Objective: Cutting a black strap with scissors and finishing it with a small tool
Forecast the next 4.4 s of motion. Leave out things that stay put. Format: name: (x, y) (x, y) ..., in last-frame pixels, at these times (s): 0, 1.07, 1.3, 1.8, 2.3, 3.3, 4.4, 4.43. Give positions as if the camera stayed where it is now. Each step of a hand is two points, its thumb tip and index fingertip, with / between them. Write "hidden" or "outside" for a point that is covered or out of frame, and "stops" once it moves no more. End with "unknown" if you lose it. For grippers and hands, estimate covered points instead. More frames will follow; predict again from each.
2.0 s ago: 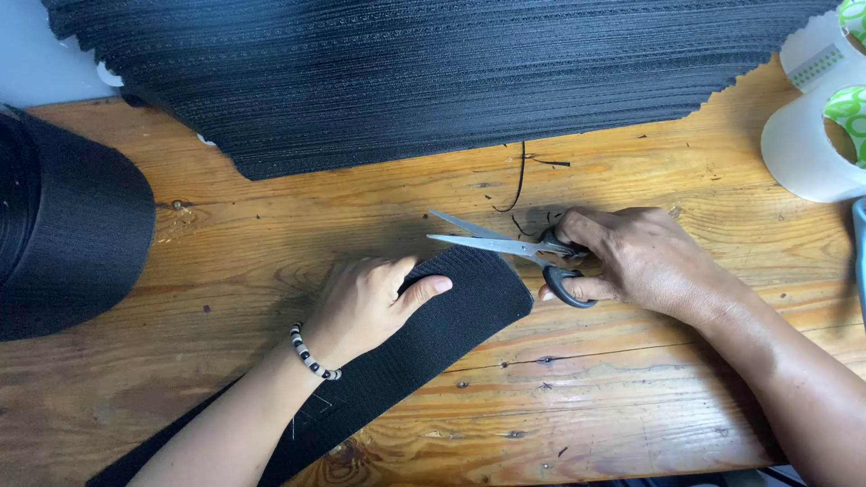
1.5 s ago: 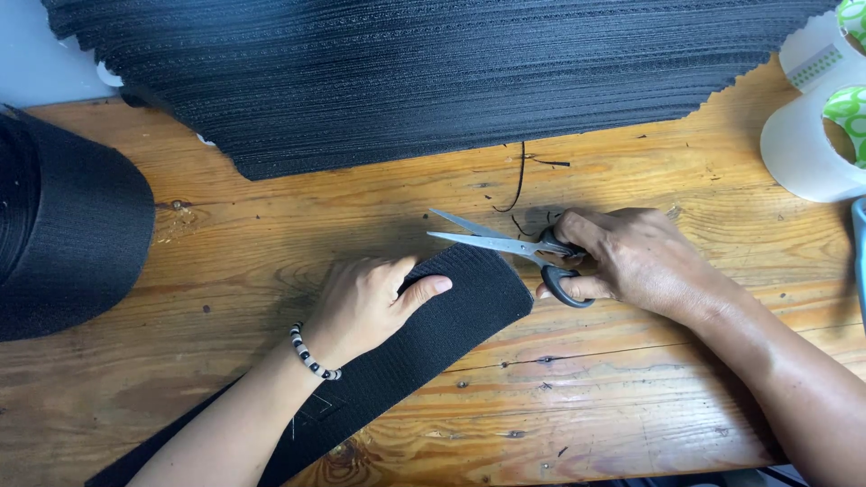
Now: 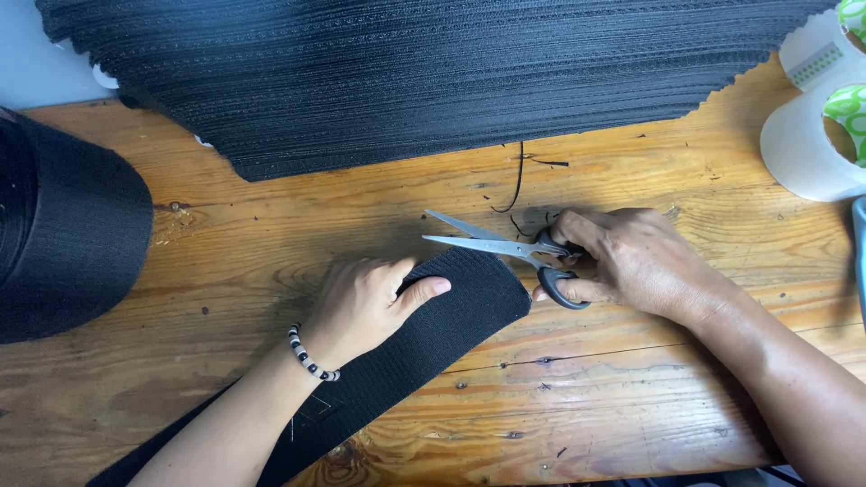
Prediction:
black-handled scissors: (520, 249) (518, 247) (535, 225) (533, 246) (529, 256) stops
right hand: (555, 292)/(568, 248) (557, 284)/(566, 246) (559, 271)/(576, 243) (560, 295)/(576, 255) (560, 307)/(574, 262) (565, 297)/(565, 264) (558, 303)/(578, 253) (559, 301)/(578, 254)

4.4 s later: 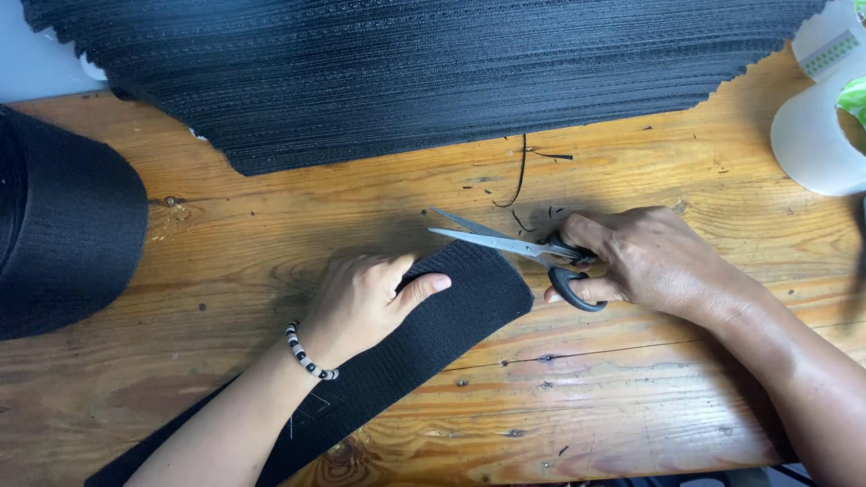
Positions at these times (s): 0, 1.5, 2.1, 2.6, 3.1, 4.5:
black-handled scissors: (528, 249) (521, 248) (521, 249) (520, 247) (538, 221) (541, 245)
right hand: (562, 298)/(582, 250) (554, 298)/(571, 251) (565, 290)/(572, 256) (553, 292)/(561, 249) (556, 269)/(580, 247) (565, 309)/(582, 273)

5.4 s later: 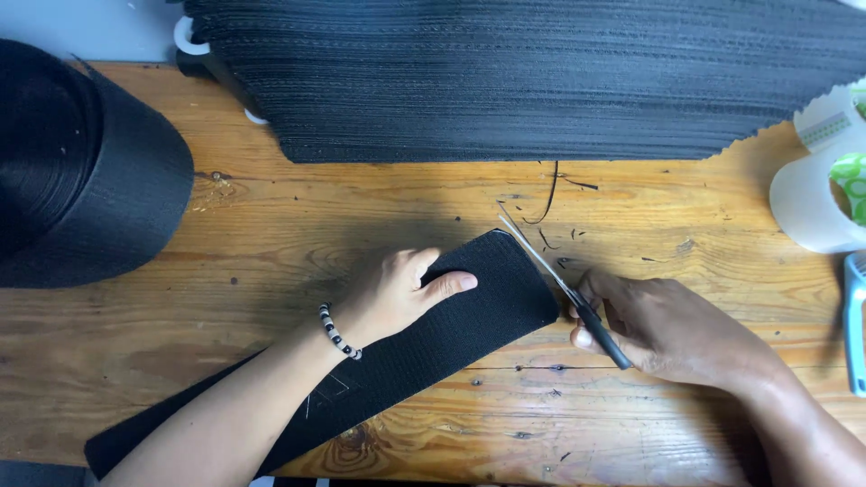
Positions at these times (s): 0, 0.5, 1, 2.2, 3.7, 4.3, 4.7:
left hand: (469, 283)/(420, 287) (468, 285)/(426, 288) (473, 275)/(439, 282) (469, 279)/(438, 285) (472, 276)/(438, 283) (470, 279)/(443, 281) (471, 279)/(447, 272)
right hand: (574, 342)/(594, 321) (560, 344)/(585, 301) (555, 339)/(585, 307) (551, 338)/(585, 312) (553, 333)/(589, 310) (548, 336)/(582, 312) (548, 331)/(583, 306)

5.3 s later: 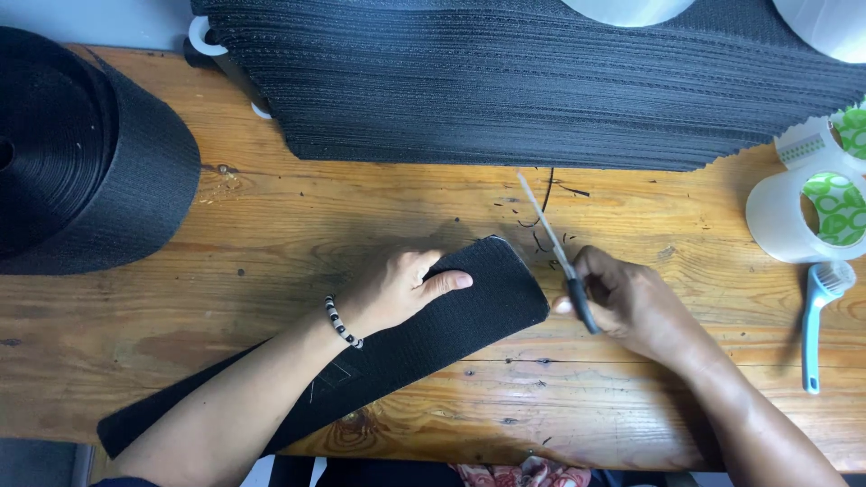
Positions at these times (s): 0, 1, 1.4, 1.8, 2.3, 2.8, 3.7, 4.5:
black-handled scissors: (559, 252) (547, 269) stops
left hand: (467, 277)/(441, 274) (468, 285)/(430, 283) (469, 285)/(429, 283) (468, 285)/(432, 283) (469, 285)/(421, 286) stops
right hand: (550, 308)/(576, 295) (562, 326)/(578, 289) (558, 325)/(577, 292) (558, 323)/(580, 296) (558, 323)/(592, 292) (558, 319)/(593, 290) stops

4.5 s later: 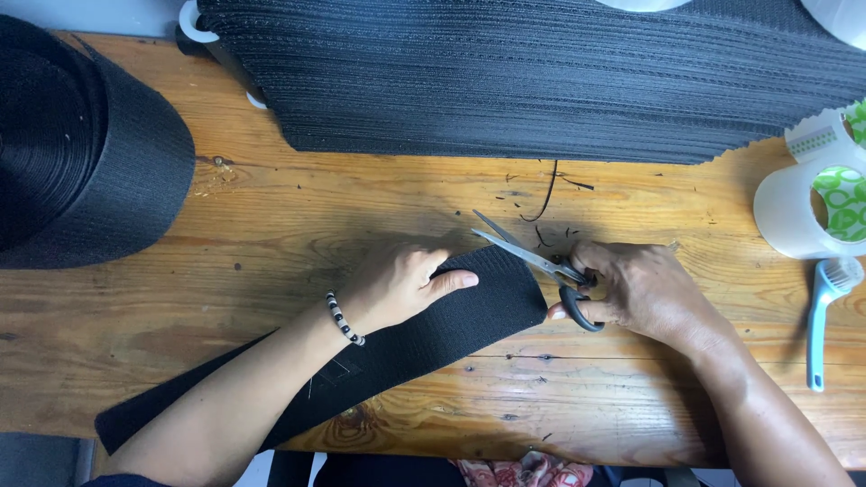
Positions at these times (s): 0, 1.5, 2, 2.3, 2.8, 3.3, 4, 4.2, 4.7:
black-handled scissors: (545, 265) (563, 260) (561, 262) (565, 257) (559, 261) (559, 258) (556, 262) stops
left hand: (471, 281)/(426, 282) (472, 280)/(435, 277) (474, 281)/(445, 271) (474, 281)/(430, 282) (474, 282)/(433, 279) stops
right hand: (559, 316)/(592, 281) (578, 311)/(597, 281) (580, 308)/(600, 281) (584, 307)/(602, 279) (585, 306)/(597, 274) (584, 303)/(600, 266) (574, 302)/(607, 273) (570, 304)/(606, 271) (566, 301)/(600, 272)

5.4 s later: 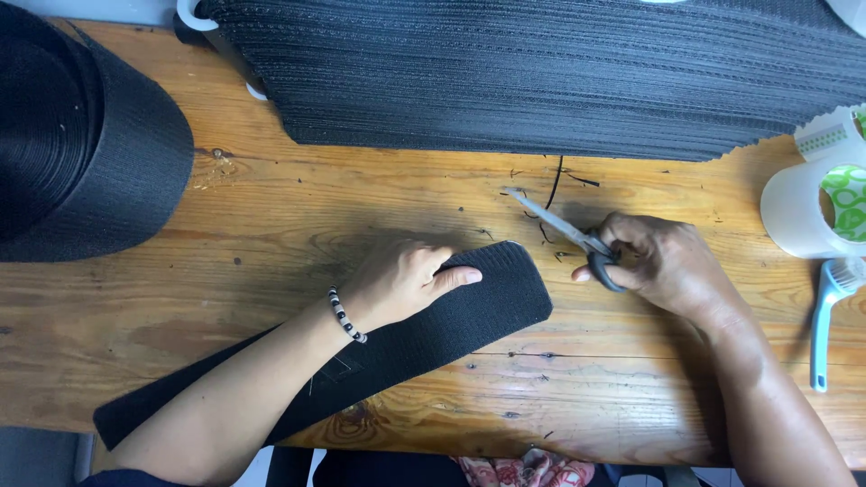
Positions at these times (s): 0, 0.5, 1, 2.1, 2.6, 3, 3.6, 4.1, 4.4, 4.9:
black-handled scissors: (575, 235) (573, 234) (576, 253) (569, 263) (572, 262) (571, 261) (571, 261) (573, 264) (571, 262) (584, 228)
left hand: (475, 277)/(428, 278) (474, 276)/(421, 280) (476, 278)/(431, 278) (477, 279)/(442, 274) (477, 280)/(440, 276) (479, 280)/(442, 276) (478, 282)/(451, 269) (478, 280)/(440, 277) (478, 281)/(440, 278) (474, 278)/(429, 279)
right hand: (581, 276)/(605, 264) (583, 283)/(607, 265) (592, 303)/(618, 276) (594, 298)/(612, 263) (597, 301)/(619, 260) (597, 301)/(618, 262) (595, 294)/(613, 262) (597, 296)/(609, 264) (595, 297)/(609, 277) (605, 268)/(611, 262)

